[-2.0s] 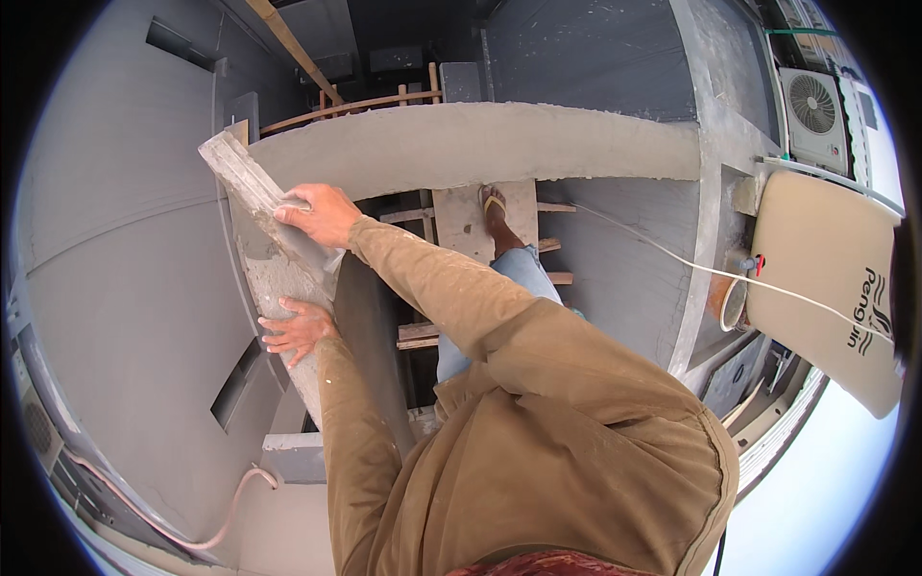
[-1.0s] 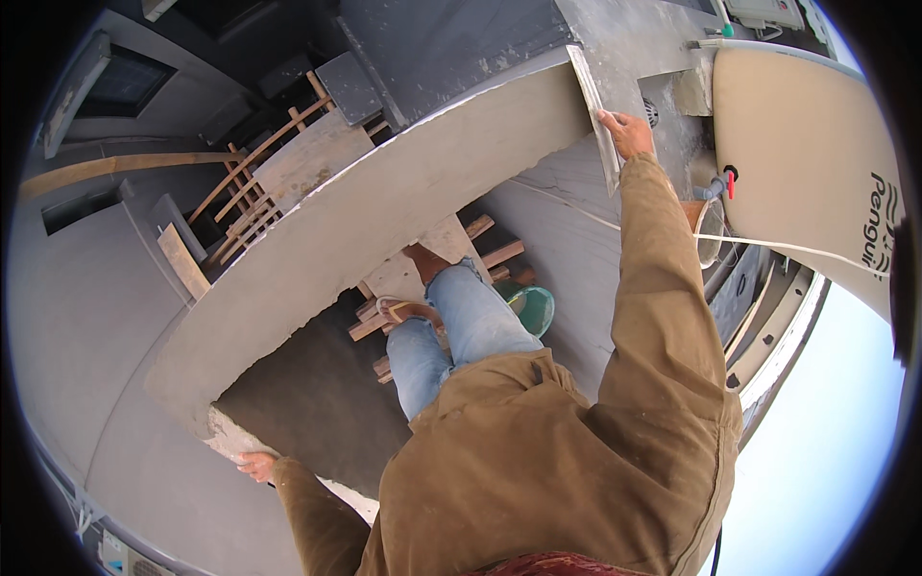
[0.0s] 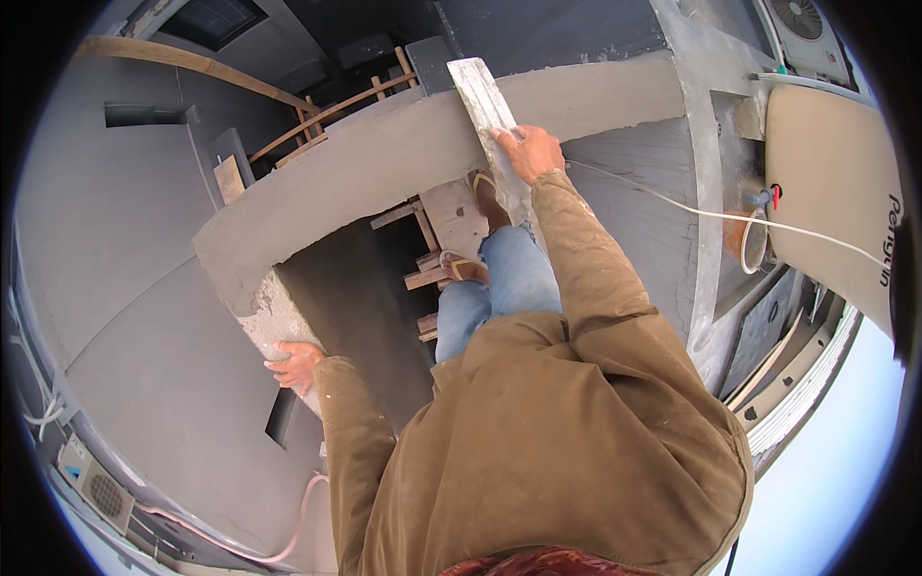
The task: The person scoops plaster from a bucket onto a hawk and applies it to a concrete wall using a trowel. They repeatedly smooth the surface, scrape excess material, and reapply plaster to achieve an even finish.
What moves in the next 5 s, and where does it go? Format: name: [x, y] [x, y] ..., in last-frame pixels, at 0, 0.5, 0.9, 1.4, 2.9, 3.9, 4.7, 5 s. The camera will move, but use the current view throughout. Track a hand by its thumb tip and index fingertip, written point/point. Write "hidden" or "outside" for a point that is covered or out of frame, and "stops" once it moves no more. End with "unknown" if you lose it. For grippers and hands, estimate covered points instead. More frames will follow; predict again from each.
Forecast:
rectangular steel plastering float: [493, 132] [316, 217] [223, 304] [526, 104] [300, 273] [632, 152] [636, 150] [601, 157]
right hand: [496, 133]/[517, 131] [315, 214]/[340, 208] [220, 298]/[239, 288] [519, 94]/[531, 103] [297, 269]/[307, 265] [652, 147]/[646, 147] [654, 135]/[650, 139] [619, 145]/[614, 147]

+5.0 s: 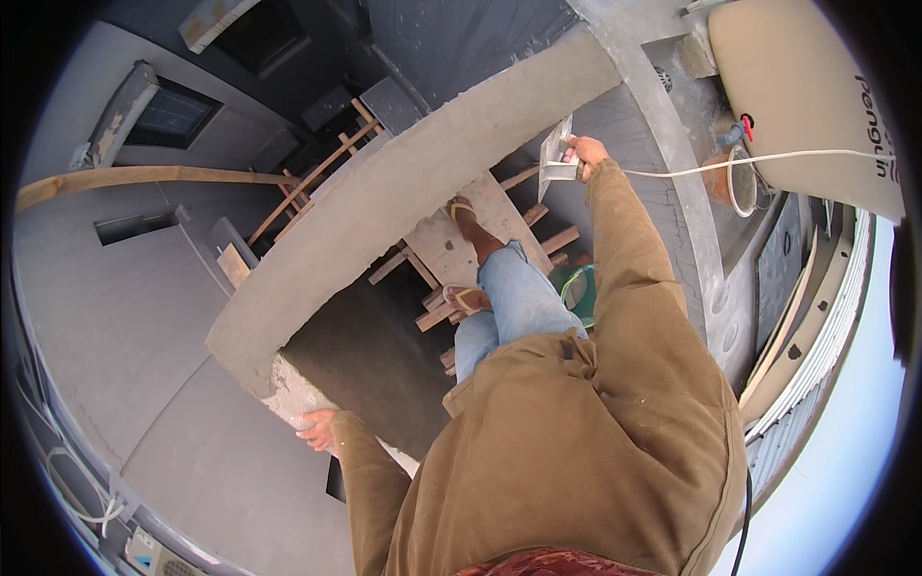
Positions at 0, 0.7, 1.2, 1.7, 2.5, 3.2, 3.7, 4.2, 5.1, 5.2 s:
rectangular steel plastering float: [556, 156] [505, 180] [393, 299] [446, 293] [456, 253] [534, 321] [575, 300] [557, 303] [560, 322] [562, 319]
left hand: [300, 418]/[299, 436] [302, 411]/[299, 430] [305, 407]/[302, 429] [305, 407]/[300, 430] [574, 304]/[577, 291] [548, 323]/[537, 315] [585, 293]/[579, 291] [567, 302]/[559, 298] [563, 322]/[551, 313] [568, 320]/[558, 312]
right hand: [569, 137]/[566, 141] [520, 168]/[516, 171] [398, 272]/[401, 275] [455, 285]/[453, 295] [461, 244]/[461, 247] [536, 305]/[537, 308] [527, 299]/[513, 302] [521, 293]/[514, 287] [497, 274]/[496, 294] [496, 283]/[493, 301]

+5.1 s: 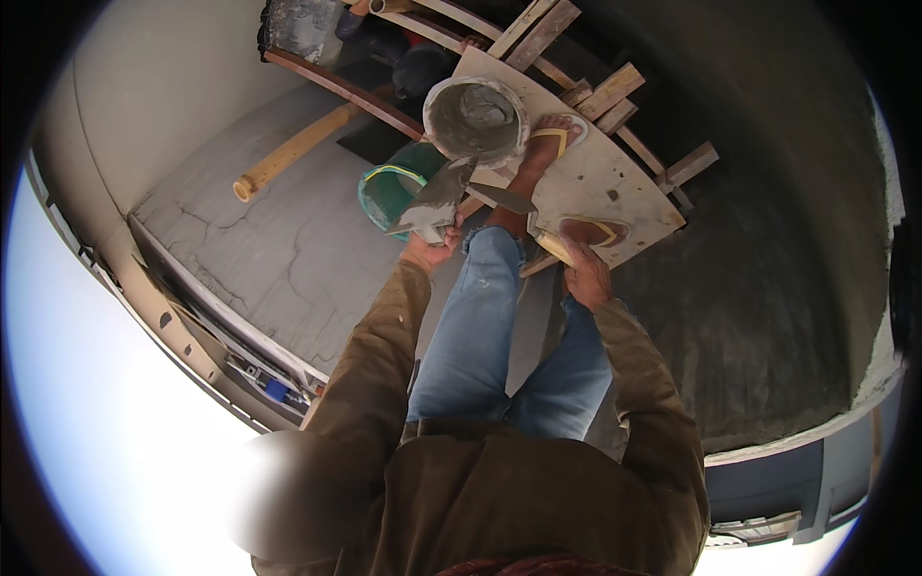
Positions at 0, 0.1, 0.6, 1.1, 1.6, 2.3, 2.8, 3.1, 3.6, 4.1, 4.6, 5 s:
rectangular steel plastering float: [435, 202] [432, 201] [434, 197] [420, 218] [437, 209] [436, 184] [415, 202] [424, 201] [413, 177] [483, 148] [580, 176] [581, 206]
pointed trowel with wooden handle: [521, 212] [528, 207] [477, 186] [491, 169] [492, 186] [458, 212] [478, 150] [484, 174] [521, 223] [557, 245] [669, 391] [782, 500]
left hand: [430, 207]/[456, 208] [423, 208]/[446, 208] [413, 203]/[428, 201] [397, 227]/[413, 222] [416, 212]/[434, 209] [417, 187]/[430, 188] [396, 211]/[410, 209] [409, 208]/[429, 209] [398, 192]/[414, 194] [450, 149]/[467, 156] [542, 152]/[552, 164] [499, 198]/[526, 210]
right hand: [572, 268]/[564, 234] [573, 269]/[568, 236] [522, 238]/[522, 206] [522, 212]/[530, 190] [543, 206]/[520, 231] [505, 273]/[510, 237] [499, 197]/[506, 186] [524, 199]/[507, 205] [561, 254]/[542, 258] [543, 318]/[563, 305] [610, 411]/[627, 408] [736, 502]/[755, 494]

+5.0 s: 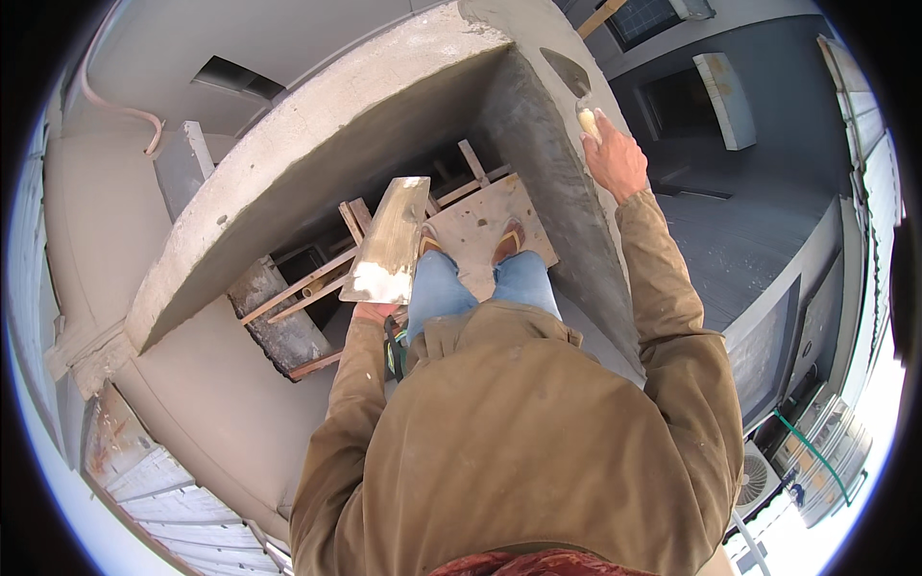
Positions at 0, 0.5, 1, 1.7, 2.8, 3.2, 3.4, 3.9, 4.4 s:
rectangular steel plastering float: [389, 242] [357, 311] [363, 299] [355, 285] [342, 265] [343, 241] [349, 238] [360, 217] [382, 210]
pointed trowel with wooden handle: [575, 86] [550, 61] [546, 75] [573, 131] [619, 239] [625, 258] [633, 297] [645, 339] [642, 337]
left hand: [367, 271]/[383, 265] [357, 327]/[373, 315] [362, 318]/[376, 307] [351, 301]/[367, 292] [329, 285]/[344, 281] [328, 258]/[345, 256] [333, 253]/[350, 252] [346, 231]/[364, 236] [366, 220]/[383, 229]
right hand: [588, 137]/[600, 115] [563, 87]/[568, 77] [557, 89]/[567, 83] [586, 151]/[594, 143] [626, 269]/[629, 245] [635, 298]/[637, 276] [641, 328]/[639, 311] [647, 366]/[648, 346] [651, 372]/[648, 355]

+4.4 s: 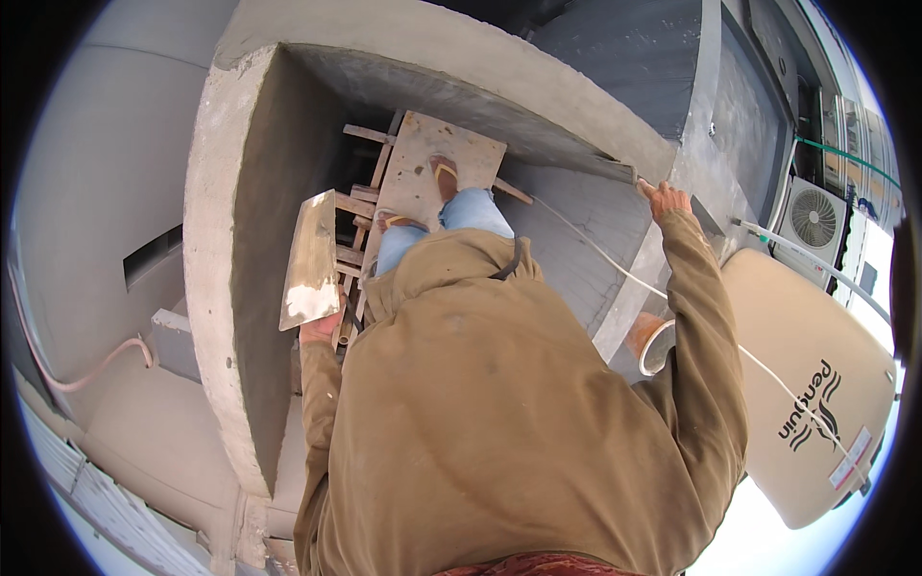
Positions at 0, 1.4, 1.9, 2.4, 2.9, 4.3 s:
rectangular steel plastering float: [311, 262] [342, 207] [333, 245] [285, 234] [293, 186] [314, 246]
pointed trowel with wooden handle: [624, 168] [480, 131] [375, 182] [404, 125] [451, 37] [389, 4]
left hand: [306, 281]/[325, 274] [336, 222]/[364, 219] [330, 251]/[365, 231] [278, 255]/[316, 220] [285, 206]/[325, 174] [319, 269]/[342, 235]
right hand: [657, 197]/[643, 181] [519, 197]/[523, 166] [443, 209]/[431, 186] [467, 177]/[457, 159] [490, 79]/[488, 72] [388, 30]/[388, 36]

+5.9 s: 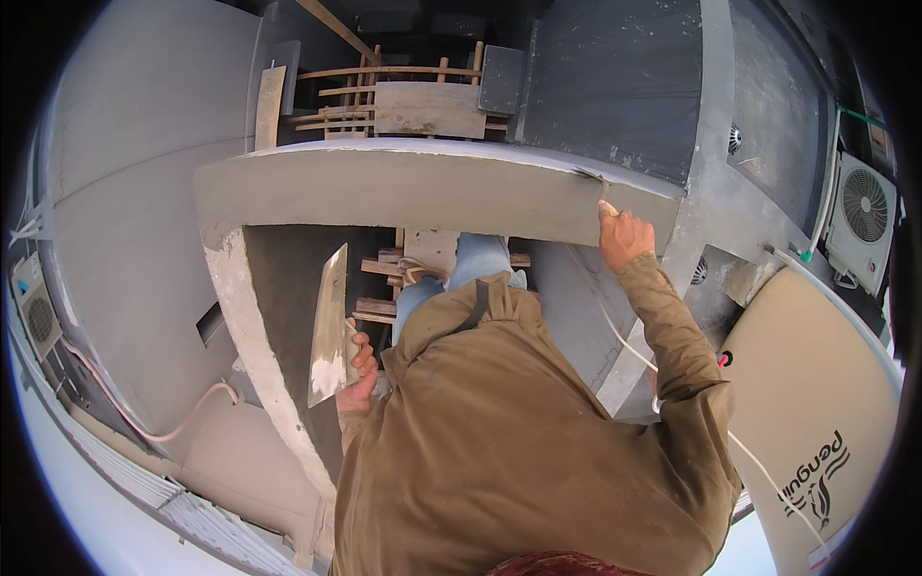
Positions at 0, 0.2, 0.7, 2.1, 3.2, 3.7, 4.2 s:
rectangular steel plastering float: [330, 327] [333, 318] [332, 314] [335, 276] [301, 375] [368, 410] [389, 411]
pointed trowel with wooden handle: [595, 183] [579, 178] [638, 195] [603, 144] [315, 130] [234, 135] [221, 150]
left hand: [338, 339]/[351, 320] [340, 334]/[353, 316] [339, 331]/[354, 314] [326, 299]/[357, 275] [310, 387]/[316, 358] [377, 427]/[379, 396] [405, 427]/[404, 399]
right hand: [608, 224]/[603, 201] [603, 233]/[591, 206] [656, 243]/[647, 222] [611, 194]/[594, 192] [369, 151]/[381, 145] [268, 126]/[272, 110] [240, 126]/[247, 116]

